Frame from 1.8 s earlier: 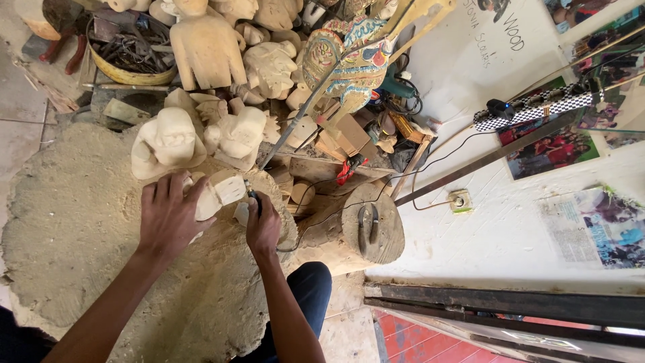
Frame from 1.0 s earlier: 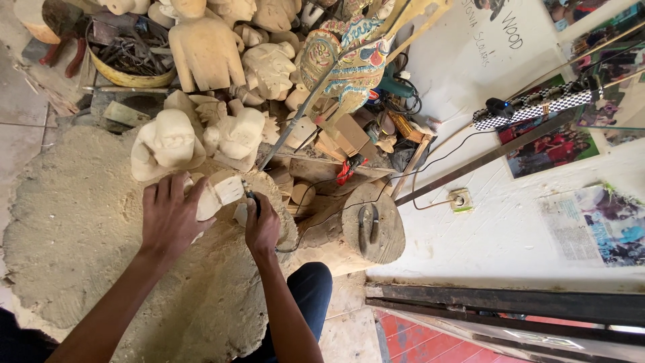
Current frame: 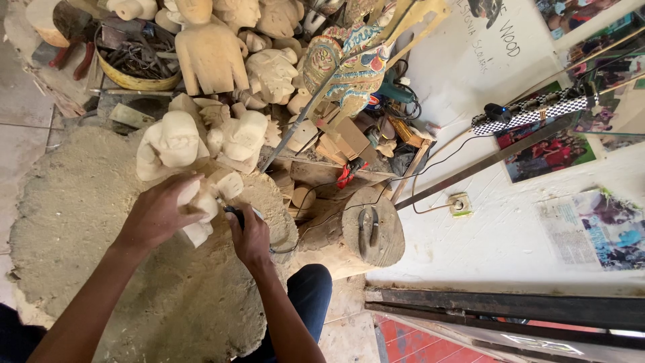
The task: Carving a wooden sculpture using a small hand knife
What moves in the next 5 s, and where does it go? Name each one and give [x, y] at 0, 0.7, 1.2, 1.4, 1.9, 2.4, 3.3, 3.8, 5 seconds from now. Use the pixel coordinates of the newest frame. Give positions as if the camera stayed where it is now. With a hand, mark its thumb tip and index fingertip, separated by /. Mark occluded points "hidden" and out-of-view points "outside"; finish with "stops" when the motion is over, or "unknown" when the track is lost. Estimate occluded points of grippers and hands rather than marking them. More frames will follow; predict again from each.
left hand: [204, 212]/[202, 172] [207, 219]/[196, 176] [216, 222]/[208, 184] [213, 221]/[202, 187] [220, 211]/[207, 188] [220, 192]/[213, 182] [214, 191]/[206, 184] [213, 190]/[204, 183] [210, 187]/[202, 181]
right hand: [225, 214]/[231, 207] [226, 211]/[231, 207] [237, 205]/[240, 203] [234, 206]/[237, 204] [235, 206]/[238, 204] [234, 206]/[238, 203] [233, 206]/[237, 203] stops

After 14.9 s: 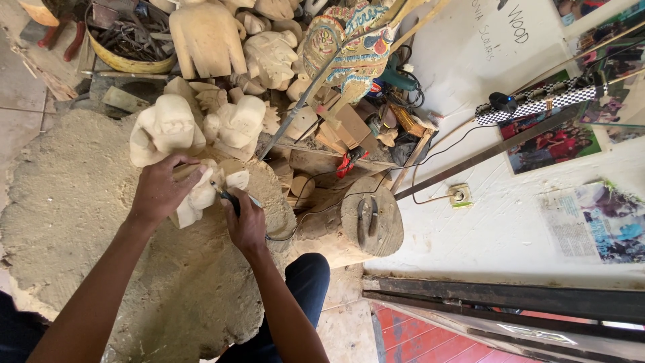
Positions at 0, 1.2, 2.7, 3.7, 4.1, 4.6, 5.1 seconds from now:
left hand: [206, 168]/[201, 159] [205, 169]/[200, 160] [203, 173]/[199, 164] [203, 172]/[199, 163] [207, 172]/[201, 164] [205, 172]/[200, 164] [205, 179]/[198, 173]

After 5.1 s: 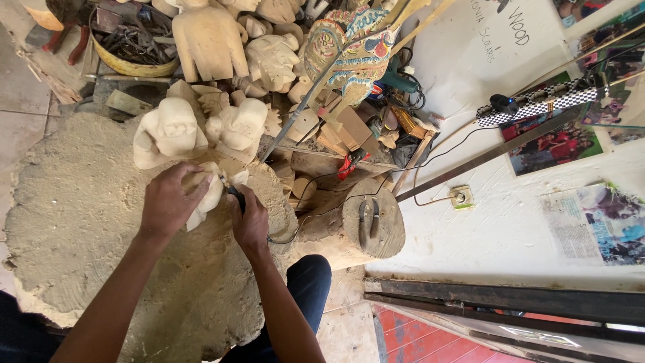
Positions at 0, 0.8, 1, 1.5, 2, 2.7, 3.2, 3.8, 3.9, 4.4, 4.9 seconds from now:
small pale wooden figurine: [208, 192] [208, 191] [209, 190] [210, 191] [209, 191] [208, 190] [208, 190] [209, 189] [208, 189] [204, 186] [217, 182]
left hand: [208, 180]/[201, 174] [215, 179]/[203, 173] [214, 181]/[203, 174] [216, 180]/[207, 175] [214, 181]/[204, 174] [211, 177]/[201, 171] [208, 178]/[199, 172] [210, 179]/[200, 173] [212, 186]/[197, 171] [209, 203]/[187, 169] [223, 198]/[222, 166]

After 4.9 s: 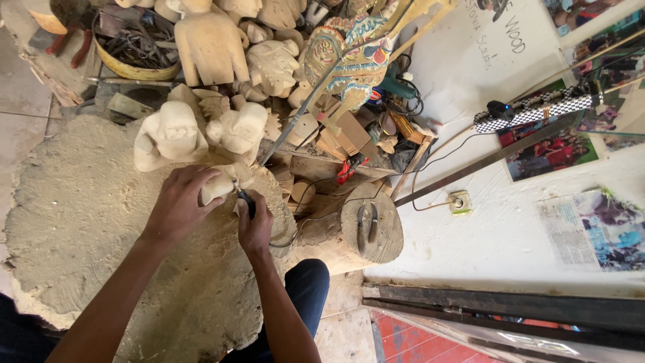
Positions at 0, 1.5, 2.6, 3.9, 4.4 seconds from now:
left hand: [222, 201]/[222, 170] [220, 201]/[216, 170] [220, 200]/[216, 169] [214, 210]/[209, 164] [192, 210]/[201, 175]

